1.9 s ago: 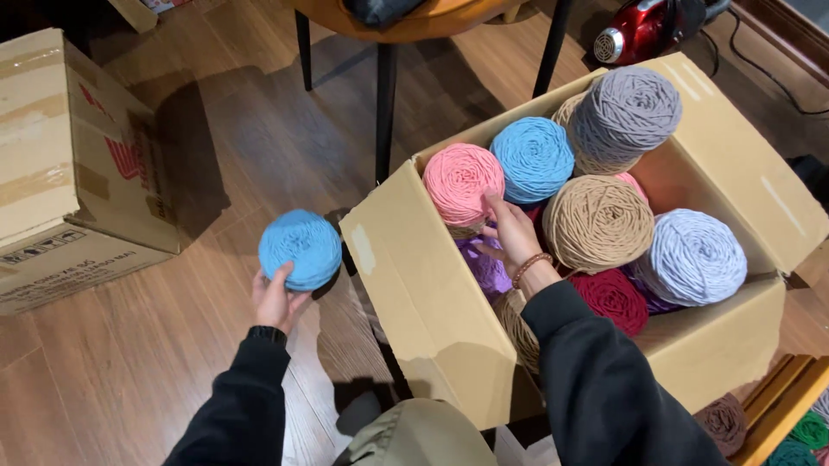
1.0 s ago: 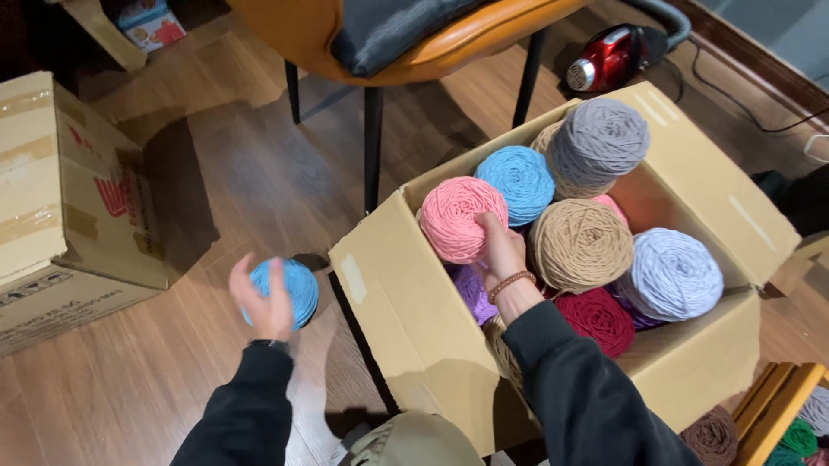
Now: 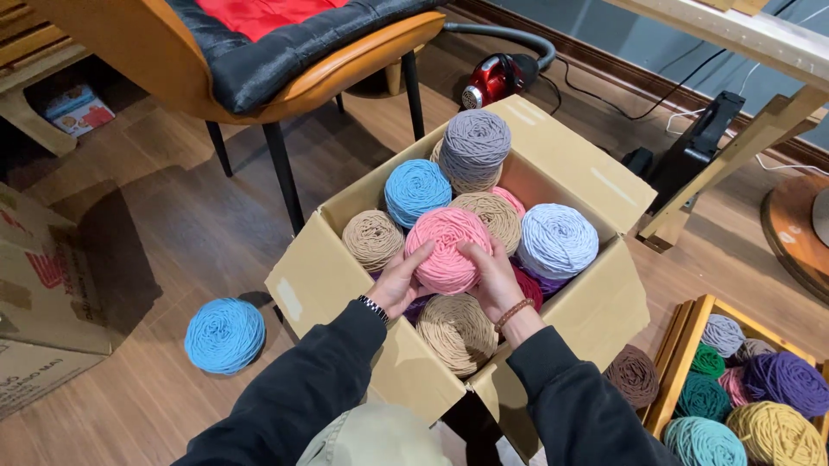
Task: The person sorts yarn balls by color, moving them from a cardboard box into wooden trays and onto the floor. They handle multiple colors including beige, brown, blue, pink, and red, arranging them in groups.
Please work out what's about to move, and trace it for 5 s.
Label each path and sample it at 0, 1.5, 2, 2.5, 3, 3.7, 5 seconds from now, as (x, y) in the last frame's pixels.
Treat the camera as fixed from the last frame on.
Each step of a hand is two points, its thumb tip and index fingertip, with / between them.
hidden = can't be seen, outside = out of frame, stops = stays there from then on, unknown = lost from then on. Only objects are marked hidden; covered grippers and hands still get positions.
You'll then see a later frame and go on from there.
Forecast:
pink yarn ball: (448, 250) (449, 250) (447, 251) (472, 248) (554, 311) stops
left hand: (433, 239)/(430, 231) (433, 244)/(433, 232) (433, 247)/(432, 234) (453, 246)/(468, 235) (543, 302)/(550, 294) stops
right hand: (456, 236)/(480, 229) (454, 237)/(465, 225) (458, 234)/(466, 222) (677, 273)/(651, 271) outside outside outside

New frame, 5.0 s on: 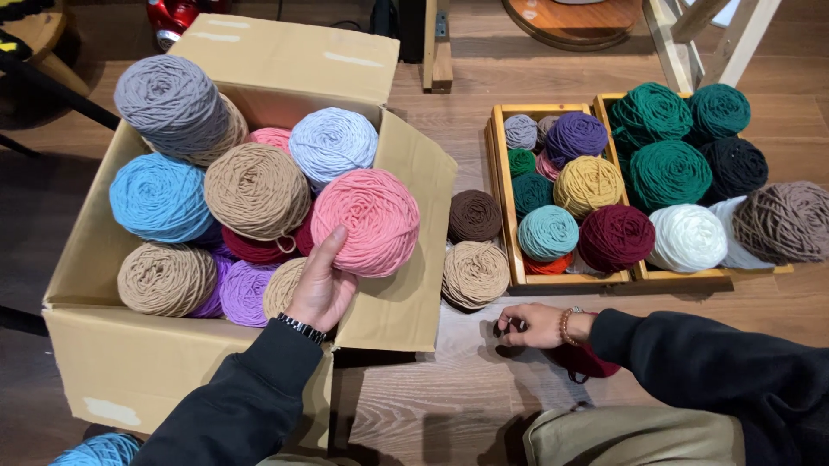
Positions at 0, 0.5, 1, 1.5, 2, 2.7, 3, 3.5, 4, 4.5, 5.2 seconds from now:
right hand: (504, 345)/(504, 333) (483, 308)/(482, 311) (488, 312)/(486, 314) (486, 312)/(485, 314) (487, 311)/(487, 314) (488, 311)/(487, 314) (491, 310)/(487, 313) (490, 307)/(488, 311) (491, 308)/(488, 310) (489, 308)/(477, 281) (490, 318)/(478, 277)

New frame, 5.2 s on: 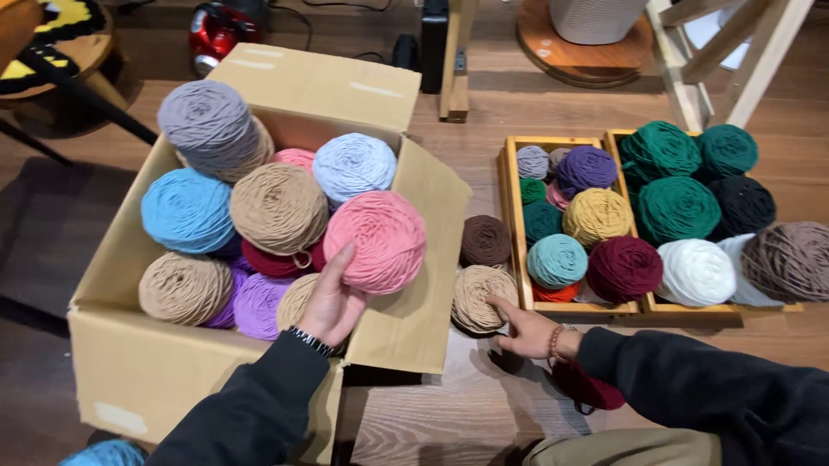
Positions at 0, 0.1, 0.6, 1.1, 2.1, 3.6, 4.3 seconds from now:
pink yarn ball: (376, 242) (375, 242) (371, 241) (371, 241) (286, 242) outside outside
left hand: (354, 240)/(368, 227) (354, 240)/(368, 228) (347, 241)/(365, 229) (348, 240)/(365, 228) (252, 252)/(281, 231) outside (255, 146)/(250, 143)
right hand: (497, 343)/(486, 301) (496, 338)/(487, 297) (494, 335)/(484, 300) (495, 342)/(485, 306) (497, 290)/(488, 264) (322, 212)/(313, 196) (395, 175)/(397, 163)

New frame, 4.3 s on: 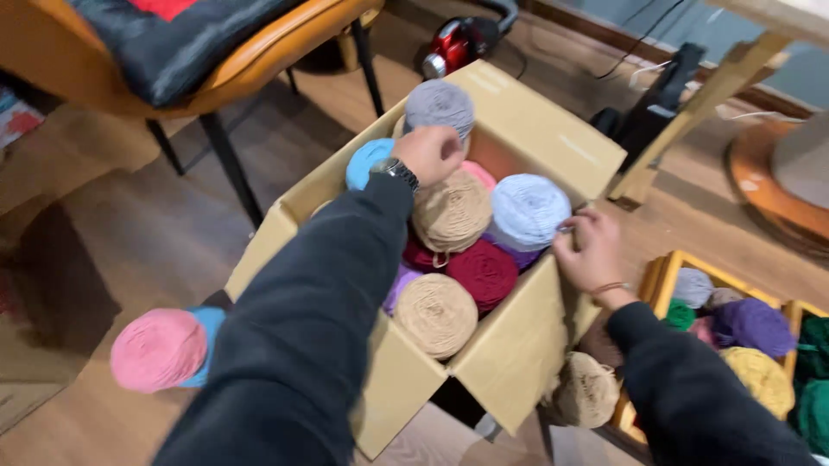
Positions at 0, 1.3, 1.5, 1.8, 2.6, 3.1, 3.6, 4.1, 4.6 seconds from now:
blue yarn ball: (369, 162) (369, 162) (369, 162) (369, 162) (369, 162) (369, 162) (383, 169) (372, 165) (309, 157)
left hand: (459, 156)/(455, 151) (515, 180)/(506, 184) (514, 181)/(503, 184) (489, 172)/(481, 178) (367, 123)/(369, 151) (356, 120)/(356, 150) (387, 169)/(355, 183) (381, 152)/(341, 165) (292, 144)/(266, 155)
right hand: (556, 236)/(564, 226) (579, 273)/(598, 260) (577, 270)/(596, 255) (565, 263)/(580, 250) (566, 262)/(573, 253) (559, 268)/(563, 260) (552, 264)/(558, 263) stops

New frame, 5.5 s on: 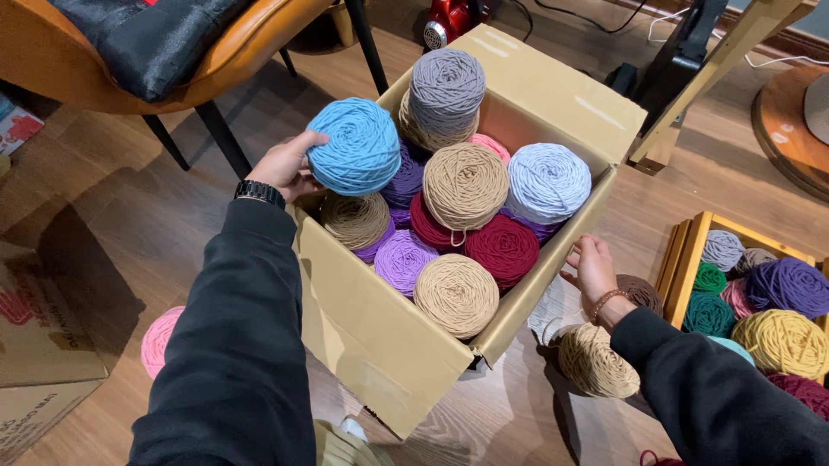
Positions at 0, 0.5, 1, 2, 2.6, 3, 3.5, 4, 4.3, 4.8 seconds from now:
blue yarn ball: (354, 146) (400, 152) (462, 174) (478, 177) (476, 179) (475, 171) (459, 123) (485, 119) (475, 93) (434, 90)
left hand: (333, 134)/(317, 138) (378, 145)/(368, 141) (442, 155)/(435, 143) (459, 158)/(455, 145) (453, 159)/(450, 147) (459, 149)/(452, 139) (439, 112)/(430, 118) (454, 113)/(457, 127) (449, 88)/(457, 90) (400, 83)/(415, 99)
right hand: (575, 238)/(583, 235) (579, 219)/(581, 232) (568, 177)/(587, 161) (571, 192)/(551, 188) (575, 190)/(551, 189) (576, 192)/(547, 198) (542, 216)/(537, 215) (488, 333)/(503, 300) (490, 381)/(484, 316) (497, 343)/(498, 298)

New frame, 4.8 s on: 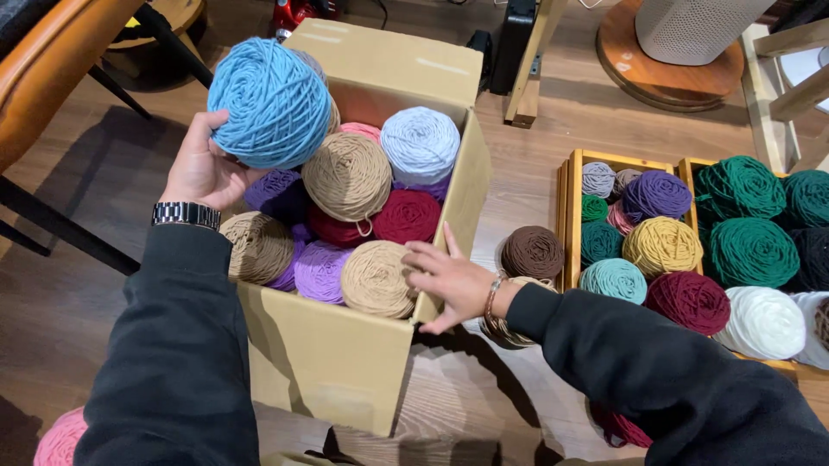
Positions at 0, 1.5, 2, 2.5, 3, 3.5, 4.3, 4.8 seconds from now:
blue yarn ball: (269, 104) (4, 383) outside outside outside (19, 366) stops
open cardboard box of yarn: (339, 220) (370, 205) stops
orange chair with red and black cushion: (45, 84) (45, 84) (45, 84) (45, 84) (45, 84) (45, 84) outside outside
gray yarn ball: (311, 65) (311, 65) (311, 65) (311, 65) (311, 65) (311, 65) (311, 65) (302, 87)
left hand: (225, 105)/(256, 116) (86, 348)/(96, 343) outside outside (56, 370)/(60, 387) (67, 338)/(13, 342) (32, 147)/(1, 148) outside
right hand: (419, 330)/(411, 287) (402, 257)/(401, 233) (311, 253)/(310, 239) (303, 226)/(306, 228) (312, 174)/(317, 175) (346, 69)/(367, 78) (315, 60)/(333, 42) (285, 60)/(324, 79)

